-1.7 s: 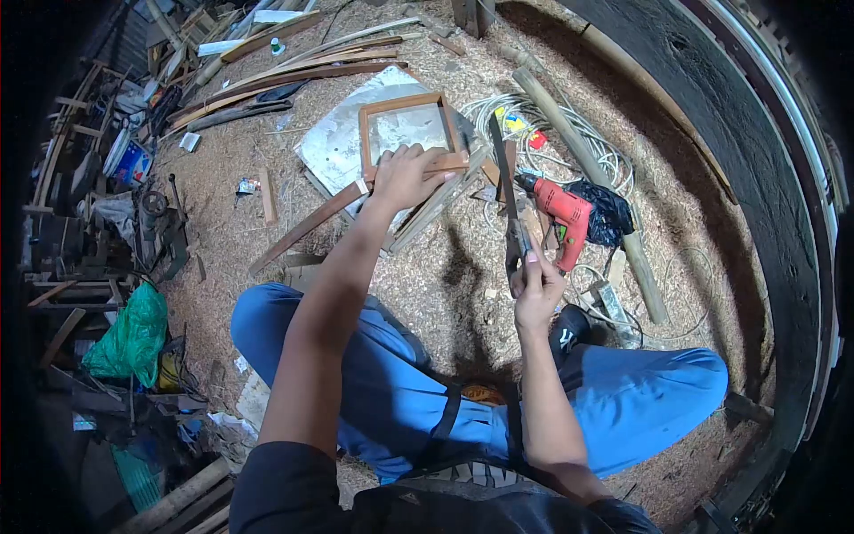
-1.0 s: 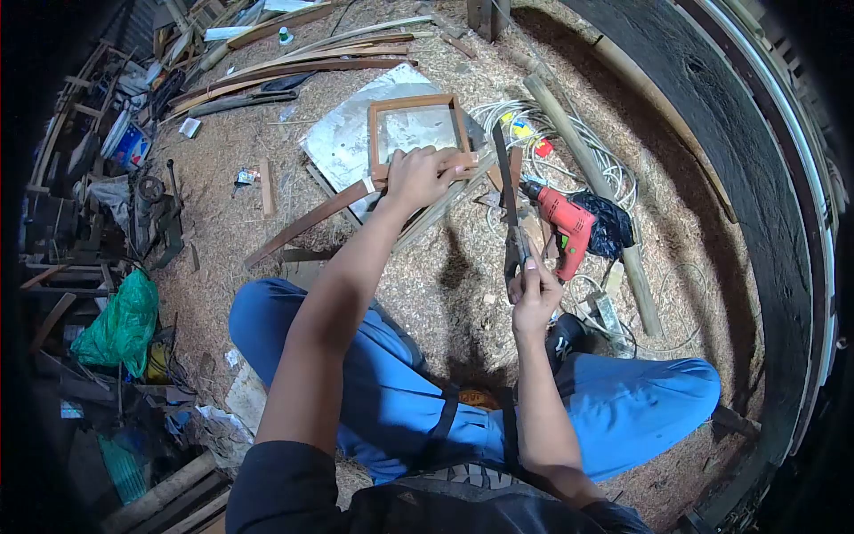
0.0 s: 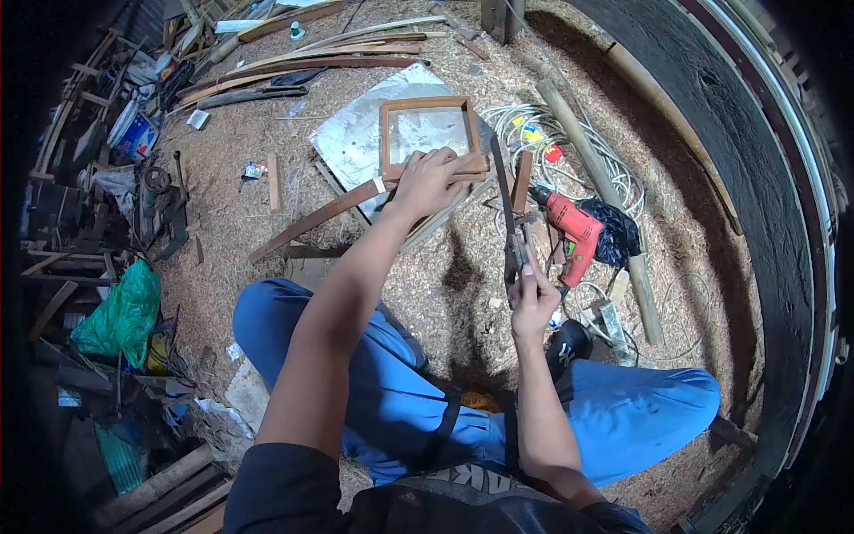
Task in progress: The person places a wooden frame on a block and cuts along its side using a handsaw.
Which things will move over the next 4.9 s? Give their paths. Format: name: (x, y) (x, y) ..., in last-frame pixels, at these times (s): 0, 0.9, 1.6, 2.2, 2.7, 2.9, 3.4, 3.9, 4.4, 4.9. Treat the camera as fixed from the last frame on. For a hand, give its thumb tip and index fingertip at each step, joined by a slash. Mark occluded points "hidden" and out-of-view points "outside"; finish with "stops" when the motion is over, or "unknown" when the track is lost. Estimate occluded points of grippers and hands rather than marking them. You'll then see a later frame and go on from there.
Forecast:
handsaw: (510, 222) (501, 225) (534, 213) (548, 201) (514, 194) (498, 206) (498, 209) (497, 200) stops
left hand: (466, 180)/(470, 154) (470, 172)/(474, 162) (460, 152)/(450, 162) (456, 153)/(452, 158) (458, 152)/(451, 160) (460, 151)/(452, 162) (460, 149)/(451, 161) (462, 139)/(453, 155) stops
right hand: (526, 263)/(525, 245) (516, 266)/(516, 251) (545, 264)/(544, 242) (554, 239)/(556, 226) (523, 245)/(527, 227) (511, 256)/(514, 238) (515, 256)/(517, 238) (514, 248)/(515, 231) (515, 253)/(514, 239) (515, 248)/(515, 232)

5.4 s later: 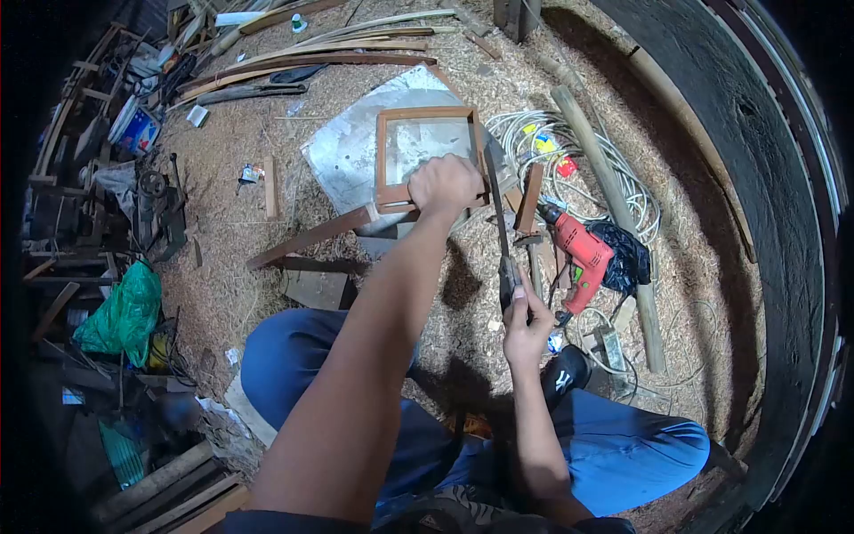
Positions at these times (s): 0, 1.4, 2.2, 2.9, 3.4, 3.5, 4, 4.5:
handsaw: (502, 234) (499, 224) (500, 223) (498, 231) (504, 237) (503, 251) (499, 241) (504, 236)
right hand: (516, 290)/(516, 275) (515, 280)/(513, 264) (510, 275)/(511, 258) (501, 283)/(509, 257) (519, 285)/(525, 265) (520, 295)/(531, 271) (514, 286)/(517, 262) (515, 288)/(518, 266)

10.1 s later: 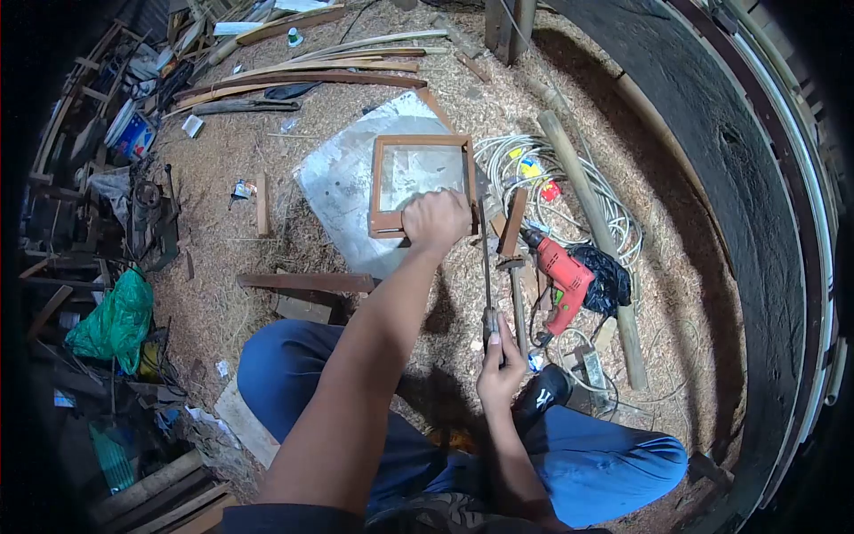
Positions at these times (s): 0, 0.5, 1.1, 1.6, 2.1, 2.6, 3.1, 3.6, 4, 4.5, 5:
handsaw: (487, 287) (486, 258) (487, 287) (488, 270) (485, 249) (486, 281) (486, 266) (493, 254) (555, 258) (589, 274) (594, 283)
left hand: (454, 188)/(446, 206) (455, 189)/(445, 208) (454, 188)/(445, 206) (456, 189)/(446, 208) (453, 189)/(445, 207) (453, 188)/(445, 207) (455, 188)/(446, 206) (455, 188)/(446, 206) (465, 208)/(451, 202) (449, 237)/(443, 208) (449, 236)/(453, 209)
right hand: (496, 324)/(502, 305) (498, 308)/(501, 289) (495, 325)/(499, 304) (497, 312)/(502, 292) (496, 297)/(500, 278) (495, 319)/(500, 299) (495, 309)/(498, 289) (511, 308)/(511, 289) (586, 330)/(588, 300) (611, 321)/(609, 291) unknown

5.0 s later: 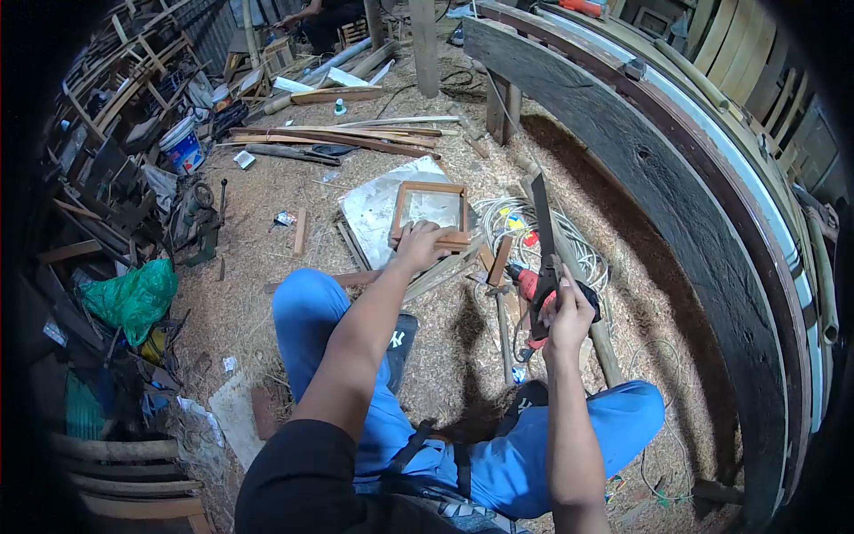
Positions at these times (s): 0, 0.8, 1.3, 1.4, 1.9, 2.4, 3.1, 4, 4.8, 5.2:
handsaw: (537, 244) (546, 256) (537, 253) (535, 253) (533, 253) (530, 255) (526, 256) (522, 255) (483, 271) (474, 274)

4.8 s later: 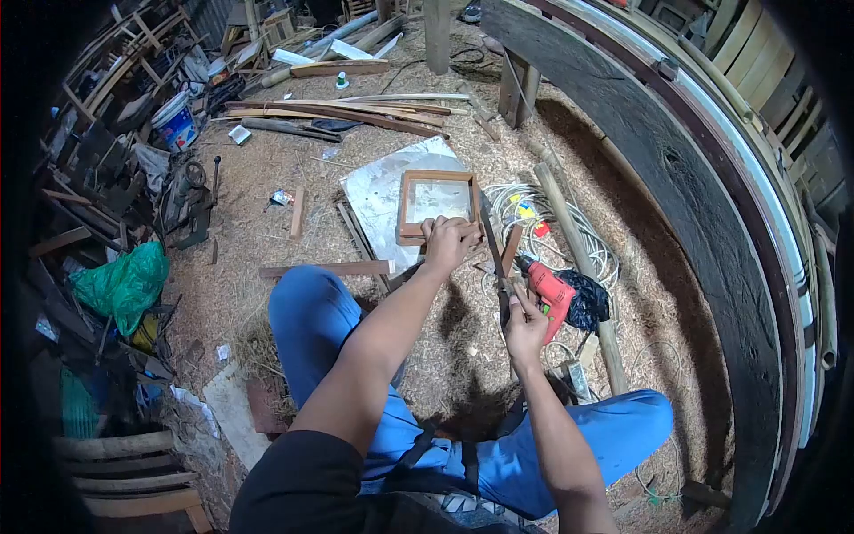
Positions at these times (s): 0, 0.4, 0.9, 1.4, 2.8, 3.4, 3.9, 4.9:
handsaw: (499, 267) (491, 271) (491, 275) (494, 272) (489, 254) (493, 270) (494, 253) (490, 284)
left hand: (474, 233)/(477, 226) (472, 232)/(475, 226) (462, 197)/(452, 214) (461, 204)/(455, 218) (462, 205)/(452, 222) (460, 202)/(451, 219) (460, 196)/(451, 211) (467, 218)/(458, 229)
right hand: (513, 298)/(514, 285) (502, 300)/(505, 286) (498, 304)/(501, 290) (506, 307)/(507, 295) (499, 289)/(503, 276) (502, 295)/(505, 285) (502, 280)/(504, 270) (496, 312)/(498, 298)

